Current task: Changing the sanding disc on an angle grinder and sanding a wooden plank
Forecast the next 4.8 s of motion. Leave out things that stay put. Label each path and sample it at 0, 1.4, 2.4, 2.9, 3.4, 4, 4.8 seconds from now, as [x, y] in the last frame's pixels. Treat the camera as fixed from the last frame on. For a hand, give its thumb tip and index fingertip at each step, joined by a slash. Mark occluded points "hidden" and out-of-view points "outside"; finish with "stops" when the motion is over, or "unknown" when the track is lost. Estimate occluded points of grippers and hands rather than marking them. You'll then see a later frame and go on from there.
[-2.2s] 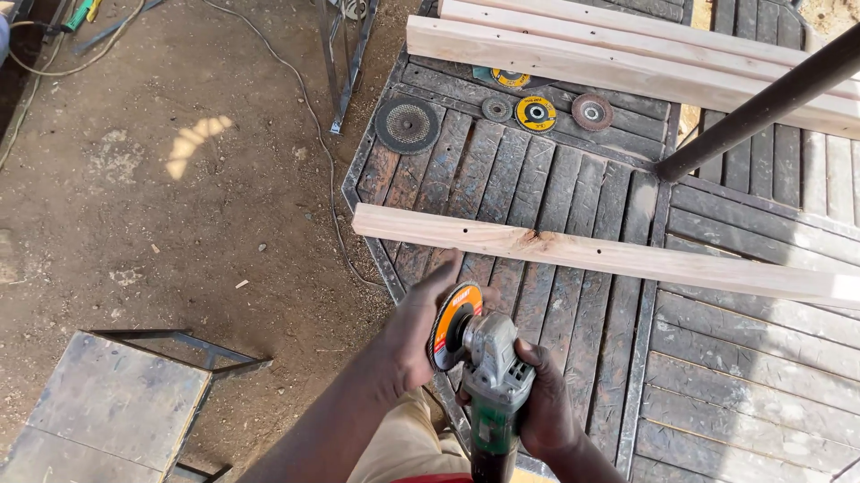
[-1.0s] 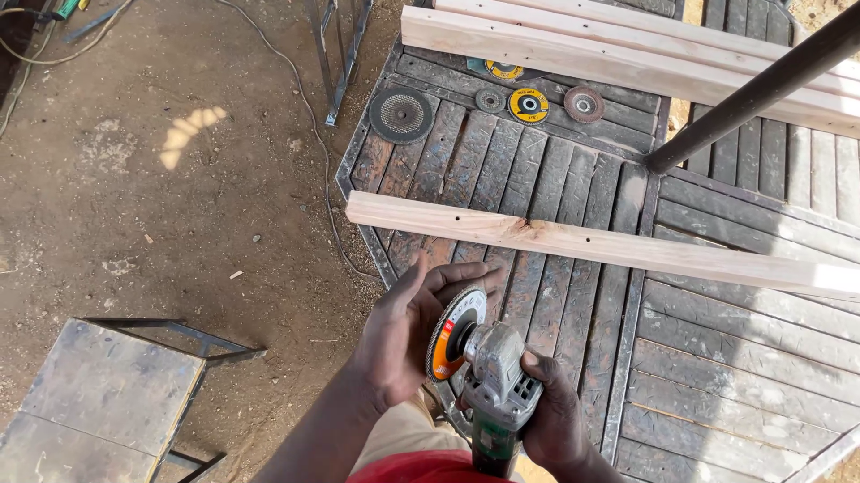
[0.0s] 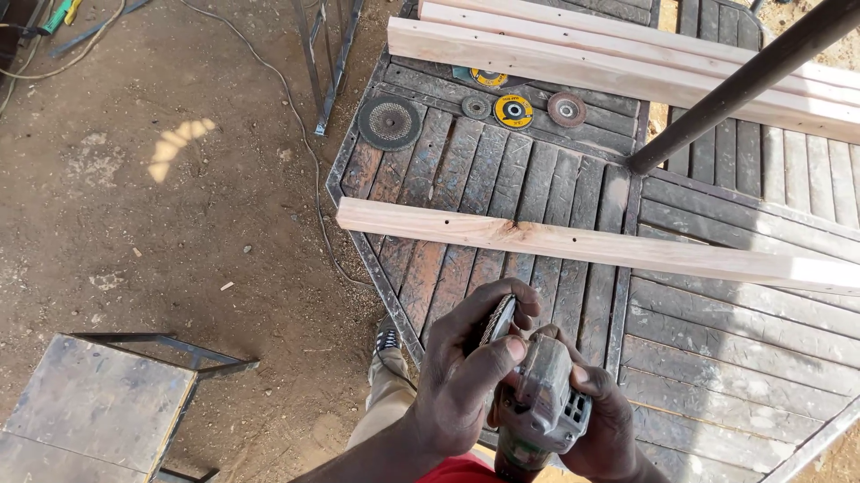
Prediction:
green and black angle grinder: [537, 407] [663, 383] [561, 330] [448, 269] [442, 247] [411, 242] [459, 259]
orange sanding disc: [496, 326] [702, 294] [579, 266] [464, 227] [464, 214] [424, 199] [478, 216]
left hand: [514, 347]/[534, 318] [579, 464]/[565, 433] [523, 408]/[486, 381] [421, 326]/[415, 294] [417, 296]/[410, 268] [348, 206]/[343, 187] [347, 228]/[346, 199]
right hand: [573, 375]/[535, 358] [661, 348]/[642, 341] [536, 309]/[546, 313] [427, 257]/[444, 261] [424, 231]/[437, 245] [388, 228]/[401, 236] [441, 236]/[447, 250]

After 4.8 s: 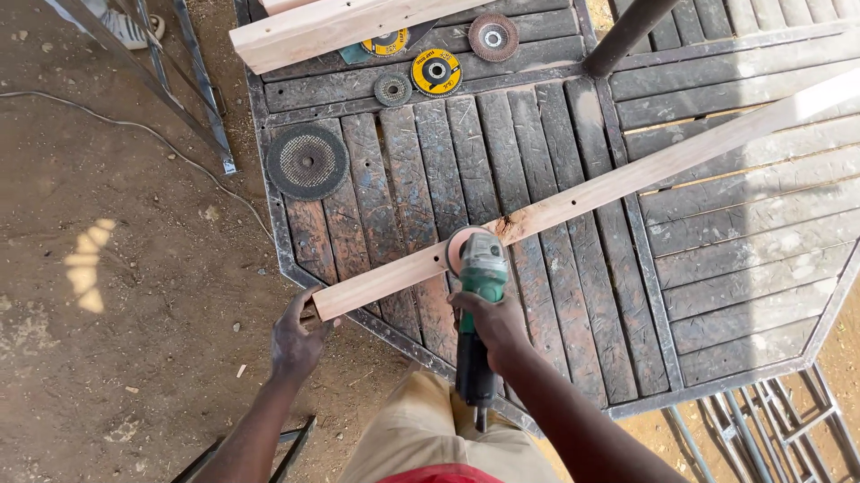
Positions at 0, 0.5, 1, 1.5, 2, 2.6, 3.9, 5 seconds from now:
green and black angle grinder: [480, 311] [436, 354] [369, 381] [377, 354] [450, 309] [405, 373] [357, 379] [362, 350]
orange sanding disc: [474, 252] [416, 290] [341, 317] [362, 290] [444, 249] [392, 302] [334, 317] [341, 297]
left hand: [340, 323]/[320, 290] [345, 327]/[325, 292] [293, 301]/[314, 289] [272, 278]/[308, 288] [266, 278]/[302, 291] [267, 276]/[303, 292] [268, 273]/[297, 293] [267, 267]/[300, 292]
right hand: [449, 299]/[461, 304] [403, 341]/[418, 341] [331, 390]/[351, 371] [338, 348]/[362, 345] [419, 293]/[433, 298] [368, 366]/[390, 354] [321, 386]/[350, 363] [319, 355]/[367, 339]

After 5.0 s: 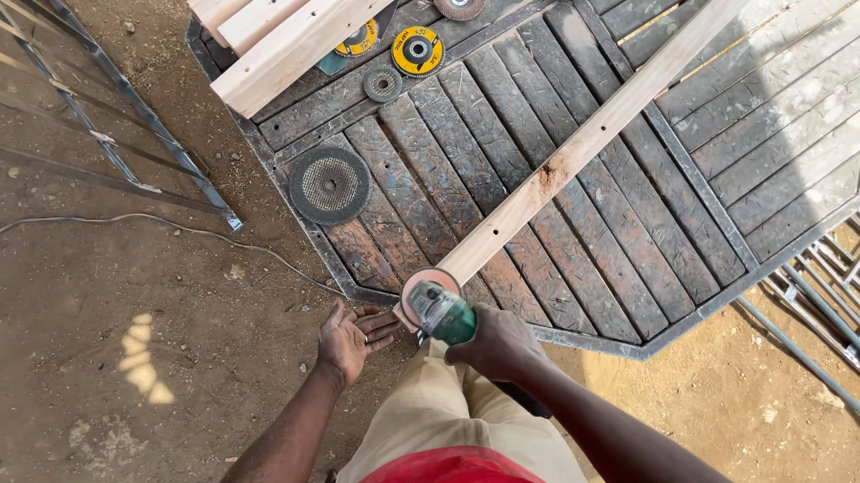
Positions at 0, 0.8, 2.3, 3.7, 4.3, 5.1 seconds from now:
green and black angle grinder: [470, 339] [530, 320] [585, 234] [539, 297] [564, 290] [469, 372]
orange sanding disc: [430, 298] [492, 268] [559, 181] [502, 242] [531, 233] [421, 330]
left hand: [337, 298]/[375, 310] [341, 292]/[379, 305] [353, 288]/[383, 301] [344, 297]/[376, 305] [345, 301]/[379, 308] [331, 302]/[377, 308]
right hand: [437, 358]/[468, 328] [504, 334]/[521, 306] [557, 240]/[578, 229] [509, 304]/[521, 292] [533, 296]/[540, 282] [439, 399]/[453, 374]

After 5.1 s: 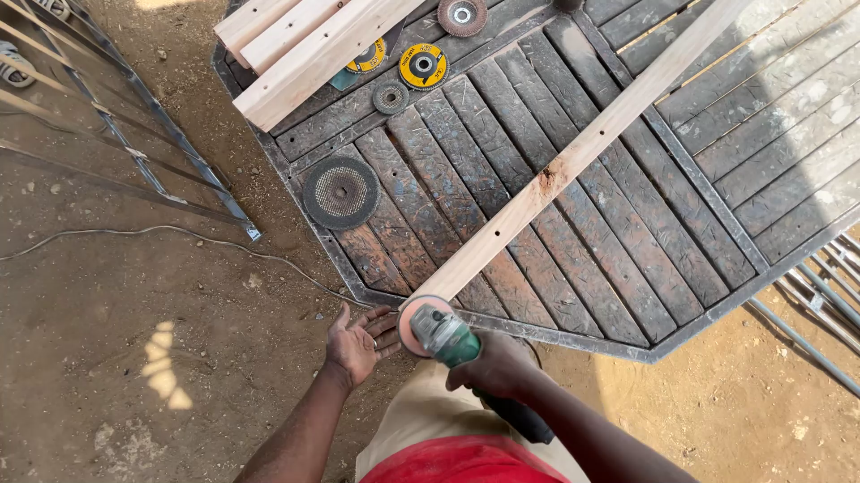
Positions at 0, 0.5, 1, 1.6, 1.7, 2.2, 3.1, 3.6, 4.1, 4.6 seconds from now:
green and black angle grinder: [473, 365] [513, 308] [530, 325] [488, 366] [523, 332] [573, 290] [564, 334] [531, 313] [510, 323] [562, 261]
orange sanding disc: [426, 325] [472, 259] [492, 269] [447, 317] [483, 277] [552, 230] [537, 270] [494, 267] [469, 281] [532, 213]
long pale wooden plank with a dark knot: [636, 101] [636, 101] [636, 101] [636, 101] [636, 101] [634, 97] [589, 146] [563, 172] [568, 169] [568, 167]
left hand: [343, 302]/[387, 309] [341, 311]/[389, 310] [338, 299]/[390, 306] [335, 287]/[390, 301] [339, 287]/[391, 303] [450, 283]/[438, 272] [411, 354]/[397, 323] [408, 352]/[385, 323] stops
right hand: [444, 390]/[457, 367] [475, 313]/[497, 305] [499, 329]/[511, 322] [461, 379]/[482, 358] [491, 337]/[512, 325] [541, 281]/[558, 279] [536, 335]/[553, 329] [501, 319]/[522, 309] [483, 338]/[496, 317] [528, 265]/[549, 262]

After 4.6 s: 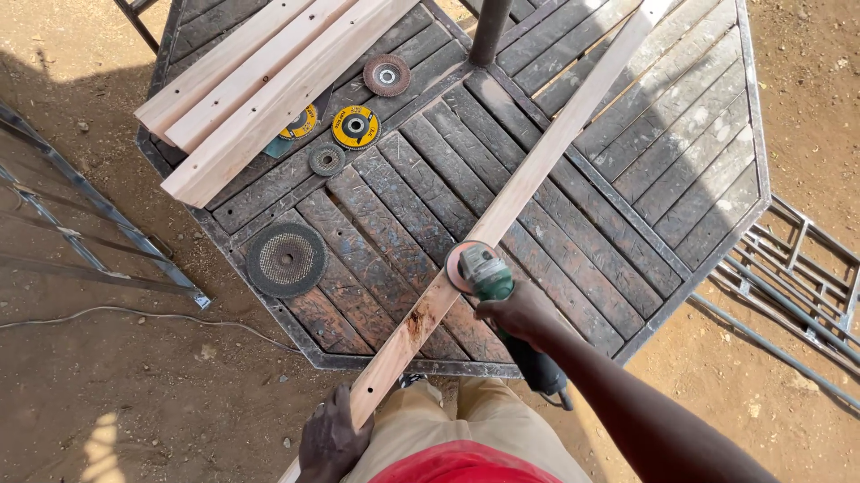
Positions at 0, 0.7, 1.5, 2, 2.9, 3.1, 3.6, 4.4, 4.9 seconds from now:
green and black angle grinder: [505, 309] [532, 274] [518, 293] [586, 221] [555, 286] [499, 369] [515, 323] [588, 313] [562, 340]
orange sanding disc: [472, 266] [497, 234] [478, 256] [550, 180] [512, 247] [449, 342] [473, 283] [555, 258] [516, 288]
long pale wooden plank with a dark knot: [503, 212] [514, 204] [506, 211] [513, 201] [516, 206] [517, 204] [503, 224] [510, 213] [480, 268]
left hand: [373, 416]/[348, 390] [411, 366]/[377, 327] [405, 373]/[374, 328] [406, 372]/[374, 329] [407, 371]/[381, 331] [415, 367]/[379, 325] [389, 404]/[354, 349] [457, 315]/[428, 273] [425, 376]/[400, 343]
right hand: [475, 317]/[493, 311] [506, 283]/[521, 275] [498, 306]/[506, 287] [557, 225]/[568, 221] [529, 299]/[539, 288] [488, 395]/[486, 364] [493, 336]/[502, 322] [554, 308]/[568, 307] [531, 345]/[547, 335]

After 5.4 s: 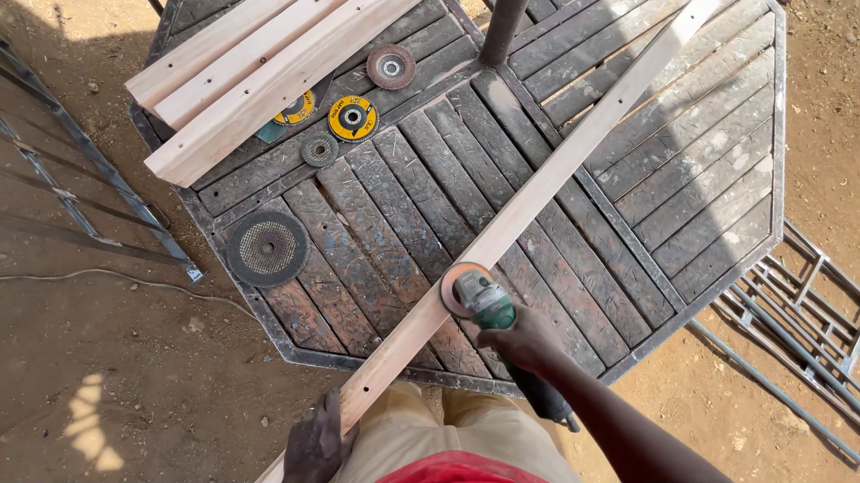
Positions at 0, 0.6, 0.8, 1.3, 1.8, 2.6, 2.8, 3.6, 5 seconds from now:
green and black angle grinder: [508, 338] [461, 369] [516, 310] [513, 336] [597, 247] [618, 207] [561, 288] [557, 282] [470, 366]
orange sanding disc: [468, 290] [420, 333] [479, 265] [472, 293] [566, 202] [594, 164] [515, 251] [506, 254] [429, 331]
right hand: [477, 344]/[490, 332] [440, 391]/[459, 364] [489, 319]/[496, 306] [488, 349]/[498, 329] [565, 249]/[577, 249] [587, 206]/[605, 207] [537, 304]/[539, 287] [535, 300]/[541, 285] [449, 388]/[461, 368]

